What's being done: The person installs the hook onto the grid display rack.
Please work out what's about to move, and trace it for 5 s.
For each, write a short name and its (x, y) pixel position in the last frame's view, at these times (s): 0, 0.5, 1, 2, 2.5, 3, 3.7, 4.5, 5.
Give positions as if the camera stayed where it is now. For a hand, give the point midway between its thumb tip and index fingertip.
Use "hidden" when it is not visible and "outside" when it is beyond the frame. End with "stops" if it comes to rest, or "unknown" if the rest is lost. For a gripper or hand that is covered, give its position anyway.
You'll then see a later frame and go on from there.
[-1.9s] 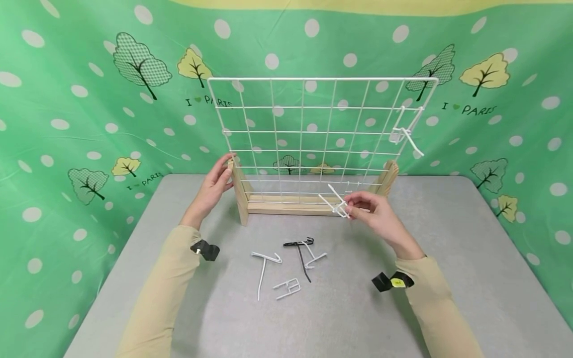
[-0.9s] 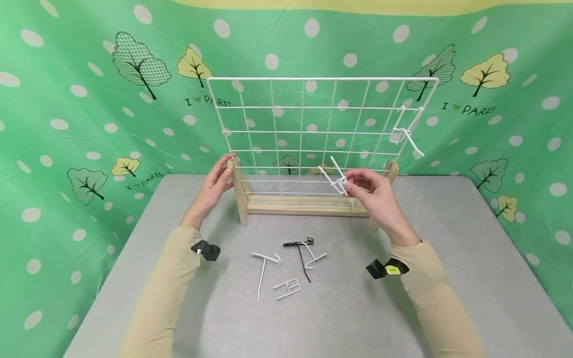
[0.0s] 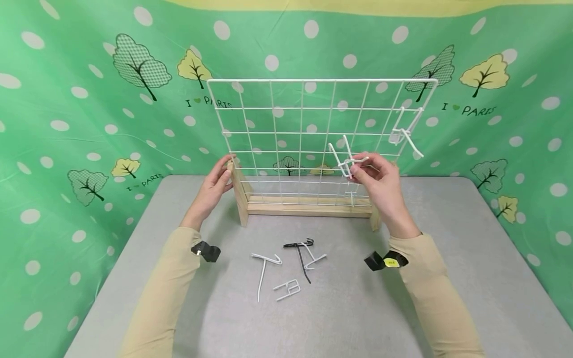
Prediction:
long white wire hook: (346, 162) (351, 151) (352, 141) (351, 126) (348, 127) (346, 132) stops
right hand: (349, 164) (353, 153) (354, 144) (353, 131) (349, 132) (348, 137) (345, 155) (329, 183) (320, 208)

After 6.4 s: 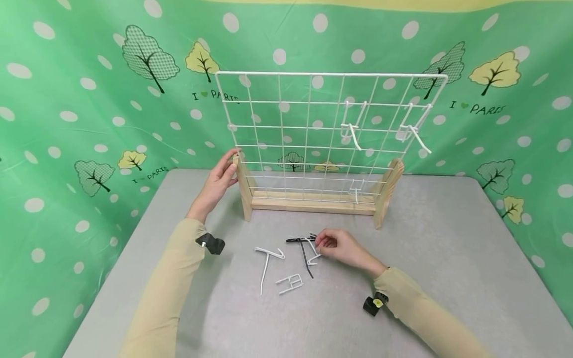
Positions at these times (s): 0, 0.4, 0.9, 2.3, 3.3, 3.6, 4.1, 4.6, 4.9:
short white wire hook: (316, 256) (316, 260) (321, 264) (324, 266) (326, 252) (325, 239) (324, 226) (322, 216) (321, 206)
right hand: (315, 250) (314, 256) (317, 266) (319, 265) (324, 251) (326, 238) (325, 226) (324, 215) (323, 206)

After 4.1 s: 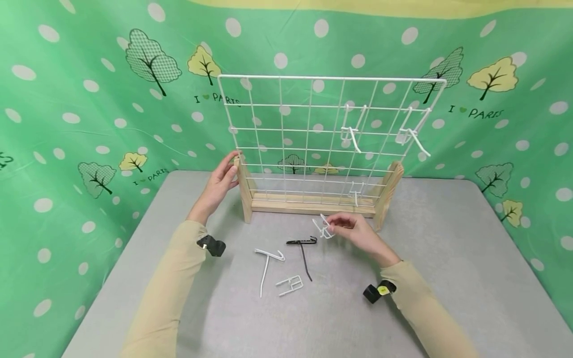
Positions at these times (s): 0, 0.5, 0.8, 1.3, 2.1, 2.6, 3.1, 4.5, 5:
short white wire hook: (324, 228) (322, 218) (321, 208) (319, 201) (314, 190) stops
right hand: (325, 228) (324, 217) (324, 208) (320, 200) (316, 190) (315, 188) (316, 190) (313, 217) (316, 228)

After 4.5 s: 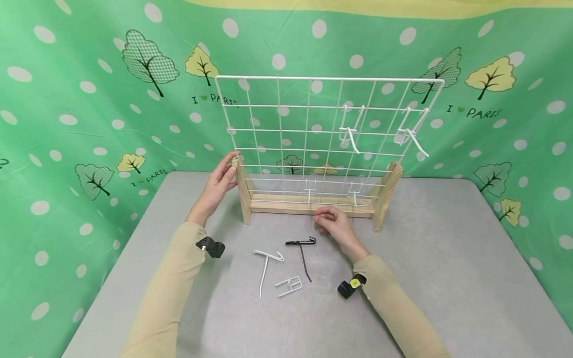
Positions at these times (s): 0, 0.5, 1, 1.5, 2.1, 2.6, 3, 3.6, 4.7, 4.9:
black wire hook: (300, 244) (300, 244) (300, 244) (299, 244) (296, 242) (294, 239) (297, 238) (306, 224) (304, 217) (305, 213)
right hand: (312, 218) (314, 229) (315, 242) (310, 247) (297, 249) (295, 247) (298, 245) (306, 232) (308, 222) (310, 221)

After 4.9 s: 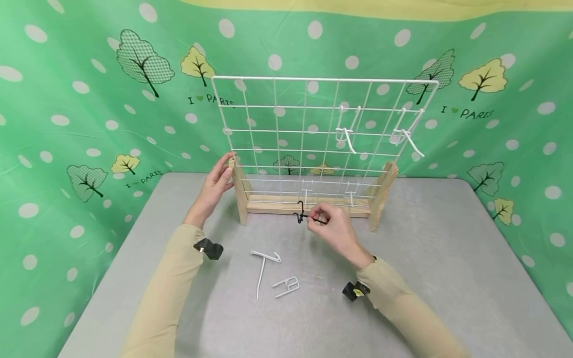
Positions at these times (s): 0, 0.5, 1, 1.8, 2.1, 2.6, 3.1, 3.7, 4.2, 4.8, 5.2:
black wire hook: (302, 214) (297, 202) (294, 191) (286, 174) (287, 163) (288, 145) (289, 132) (283, 112) (282, 120) (286, 124) (288, 125)
right hand: (307, 221) (304, 208) (303, 195) (298, 178) (297, 167) (299, 148) (300, 134) (295, 112) (291, 124) (293, 131) (293, 132)

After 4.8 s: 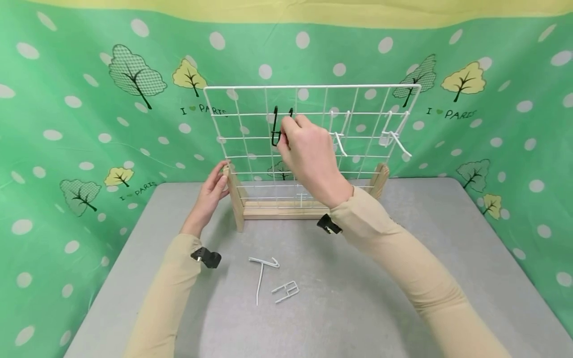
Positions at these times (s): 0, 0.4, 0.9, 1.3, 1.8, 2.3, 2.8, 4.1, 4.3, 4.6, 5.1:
short white wire hook: (286, 291) (286, 291) (286, 291) (286, 291) (286, 291) (286, 291) (286, 291) (286, 294) (287, 296) (288, 284) (291, 261)
right hand: (285, 136) (285, 137) (282, 148) (284, 188) (298, 222) (299, 233) (298, 245) (285, 291) (287, 290) (290, 280) (292, 259)

